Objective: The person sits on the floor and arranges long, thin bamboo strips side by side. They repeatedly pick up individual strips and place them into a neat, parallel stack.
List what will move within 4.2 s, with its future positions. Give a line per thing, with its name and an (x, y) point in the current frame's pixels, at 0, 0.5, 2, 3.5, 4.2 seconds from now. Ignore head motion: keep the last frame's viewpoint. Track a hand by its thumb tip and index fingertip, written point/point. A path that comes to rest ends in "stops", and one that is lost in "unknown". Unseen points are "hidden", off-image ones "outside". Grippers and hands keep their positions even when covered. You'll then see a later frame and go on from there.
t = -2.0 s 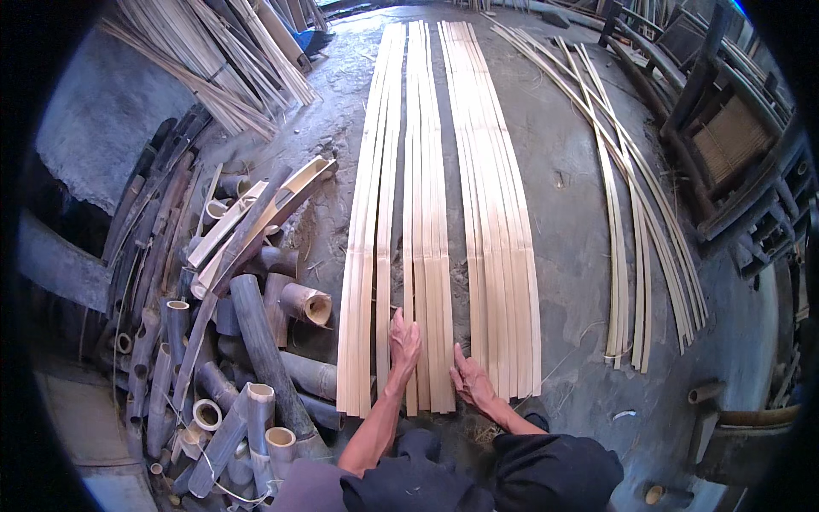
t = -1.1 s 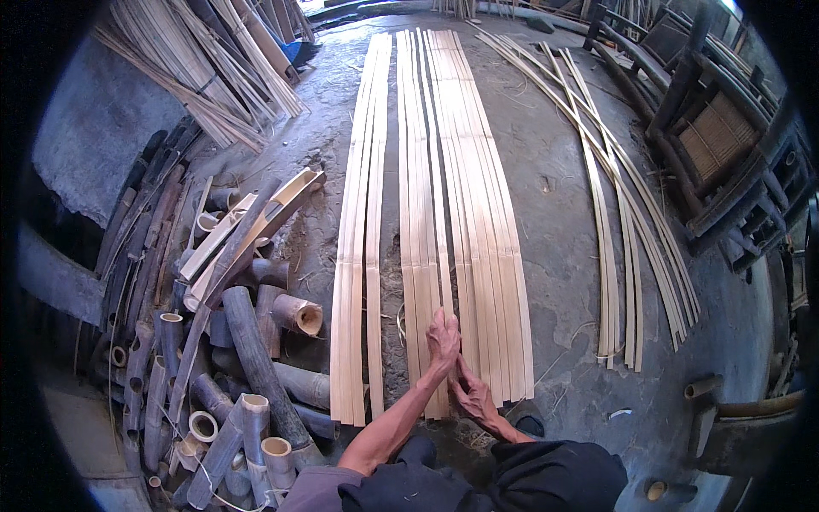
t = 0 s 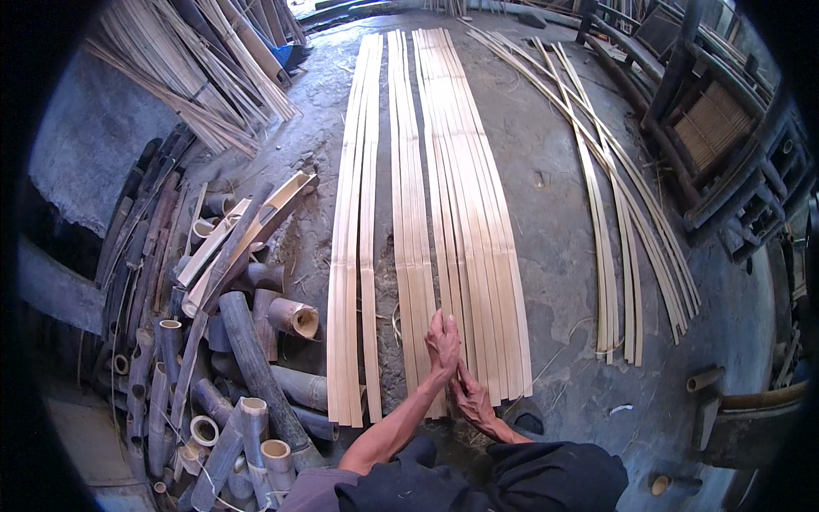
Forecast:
long pale bamboo strip: (397, 228) (397, 228) (387, 227) (434, 228) (450, 232)
left hand: (449, 316)/(449, 317) (445, 319)/(446, 320) (389, 318)/(396, 325) (447, 314)/(447, 323) (456, 330)/(442, 303)

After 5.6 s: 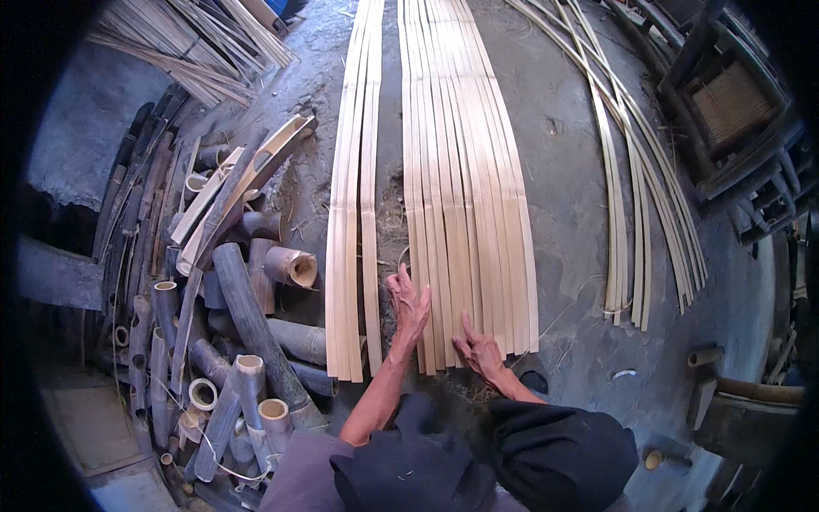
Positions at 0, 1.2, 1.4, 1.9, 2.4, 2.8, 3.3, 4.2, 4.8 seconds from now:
bunch of pale bamboo strips: (422, 182) (429, 187) (424, 182) (420, 167) (411, 164) (407, 167) stops
left hand: (427, 289)/(401, 264) (436, 301)/(429, 292) (436, 304)/(433, 296) (432, 304)/(433, 298) (418, 297)/(419, 291) (408, 292)/(414, 293) (406, 293)/(407, 296) (401, 292)/(395, 293) (395, 280)/(389, 281)
right hand: (456, 341)/(466, 311) (452, 345)/(455, 332) (449, 345)/(448, 331) (443, 346)/(440, 327) (434, 339)/(435, 317) (444, 335)/(453, 303) (442, 333)/(443, 302) (446, 333)/(446, 308) (451, 335)/(451, 313)

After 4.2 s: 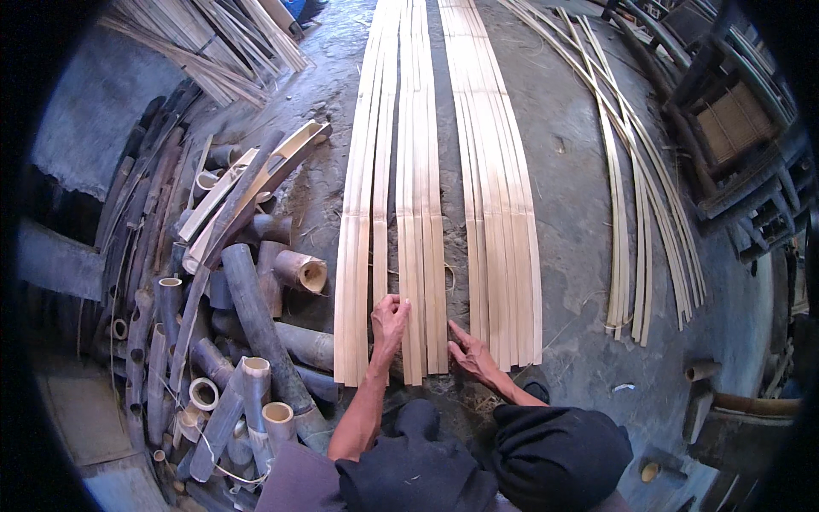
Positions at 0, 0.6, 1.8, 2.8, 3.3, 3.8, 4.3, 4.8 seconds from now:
long pale bamboo strip: (401, 189) (393, 182) (454, 186) hidden hidden hidden hidden hidden
long pale bamboo strip: (380, 191) (380, 191) (380, 191) (380, 191) (380, 191) (372, 185) (385, 179) (411, 169)
long pale bamboo strip: hidden hidden hidden (361, 186) (361, 186) (361, 186) (378, 182) (371, 180)
left hand: (408, 301)/(402, 302) (404, 290)/(398, 290) (465, 297)/(456, 289) (404, 285)/(398, 284) (404, 309)/(395, 292) (384, 312)/(367, 286) (385, 303)/(382, 292) (379, 301)/(377, 294)
right hand: (450, 343)/(452, 319) (455, 346)/(456, 324) (461, 356)/(470, 329) (463, 350)/(459, 340) (462, 351)/(457, 346) (467, 323)/(462, 319) (395, 326)/(394, 336) (421, 316)/(423, 307)

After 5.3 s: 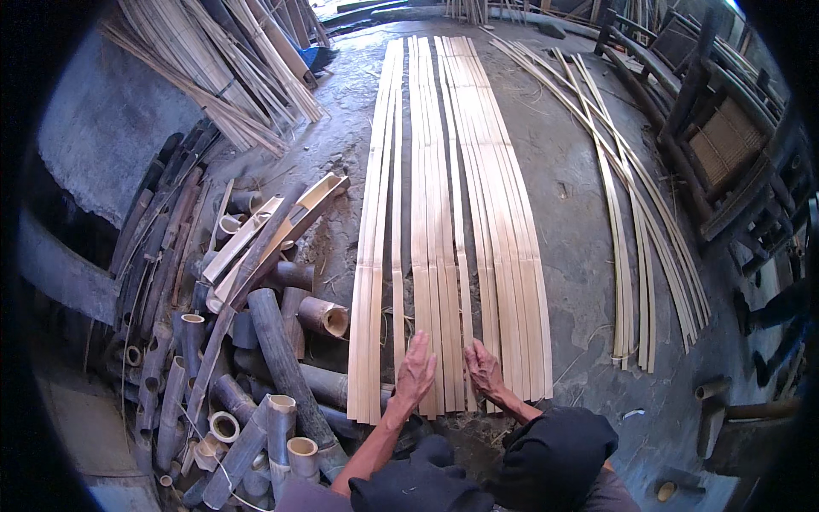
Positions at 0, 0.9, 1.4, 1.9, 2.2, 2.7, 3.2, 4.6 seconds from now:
long pale bamboo strip: (458, 225) (466, 234) (450, 235) (452, 248) (451, 248) (448, 229) stops
left hand: (431, 360)/(423, 339) (448, 362)/(448, 341) (447, 365)/(450, 342) (446, 364)/(452, 342) (447, 365)/(451, 343) (491, 316)/(481, 288) (503, 306)/(491, 275) (412, 313)/(401, 308)
right hand: (464, 350)/(463, 347) (476, 366)/(482, 349) (461, 362)/(467, 341) (459, 358)/(466, 335) (459, 358)/(464, 340) (484, 377)/(493, 345) (482, 384)/(491, 353) (458, 395)/(455, 373)

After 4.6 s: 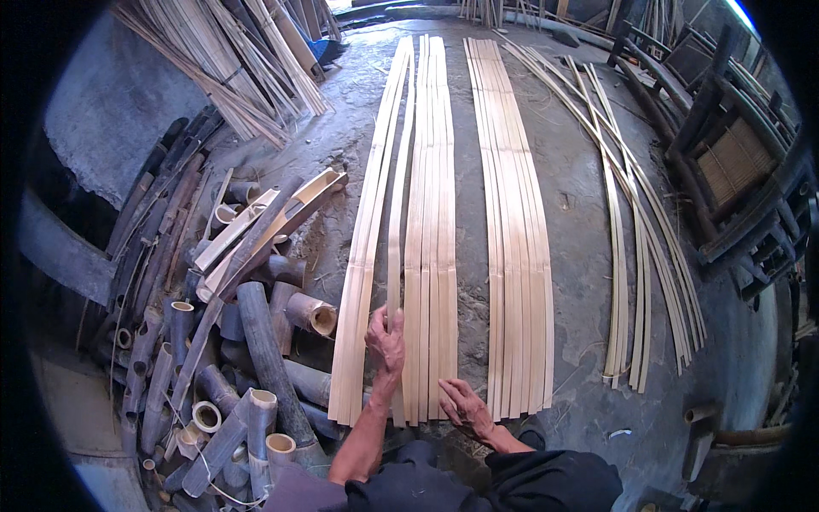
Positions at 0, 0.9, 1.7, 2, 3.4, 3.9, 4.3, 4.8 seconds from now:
long pale bamboo strip: (394, 230) (470, 230) (468, 248) (463, 241) (463, 241) hidden hidden hidden
long pale bamboo strip: hidden hidden (495, 245) (495, 245) (482, 238) (460, 233) (464, 236) (455, 235)
left hand: (405, 315)/(395, 308) (470, 319)/(465, 316) unknown
right hand: (445, 402)/(444, 379) (469, 383)/(478, 362) (458, 379)/(469, 353) (458, 377)/(468, 352) (476, 379)/(489, 356) (459, 377)/(470, 353) stops

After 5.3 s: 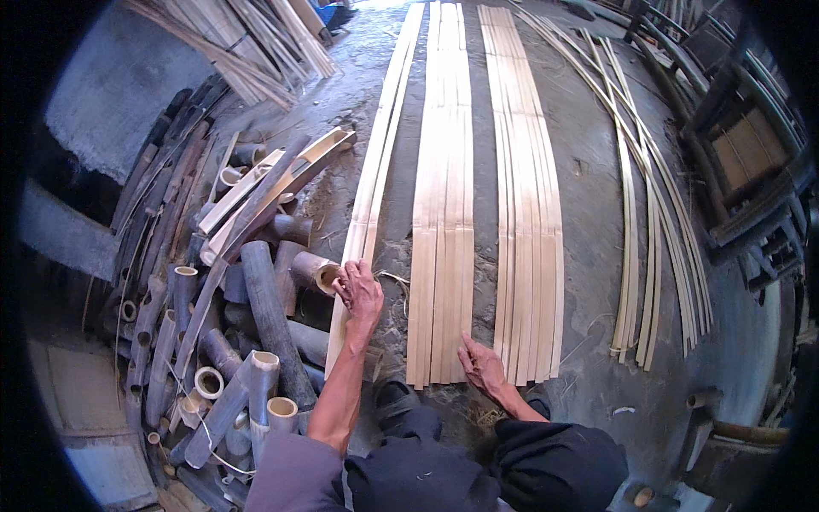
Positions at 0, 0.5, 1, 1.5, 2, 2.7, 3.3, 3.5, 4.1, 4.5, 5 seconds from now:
long pale bamboo strip: (376, 197) (385, 198) (469, 189) (507, 196) (488, 193) (485, 195) (477, 194) stops
left hand: (370, 282)/(361, 264) (382, 261)/(376, 257) (468, 254)/(466, 268) (496, 272)/(492, 275) (471, 312)/(470, 286) (466, 311)/(467, 286) (497, 300)/(489, 281) (491, 299)/(483, 279) (499, 310)/(485, 280) (497, 315)/(482, 284) (449, 297)/(437, 273)
right hand: (462, 351)/(465, 333) (452, 361)/(451, 350) (464, 349)/(473, 324) (488, 347)/(497, 328) (480, 326)/(489, 305) (470, 336)/(484, 310) (481, 343)/(497, 324) (482, 343)/(495, 318) (488, 345)/(503, 319) (486, 351)/(500, 323) (492, 348)/(505, 329)

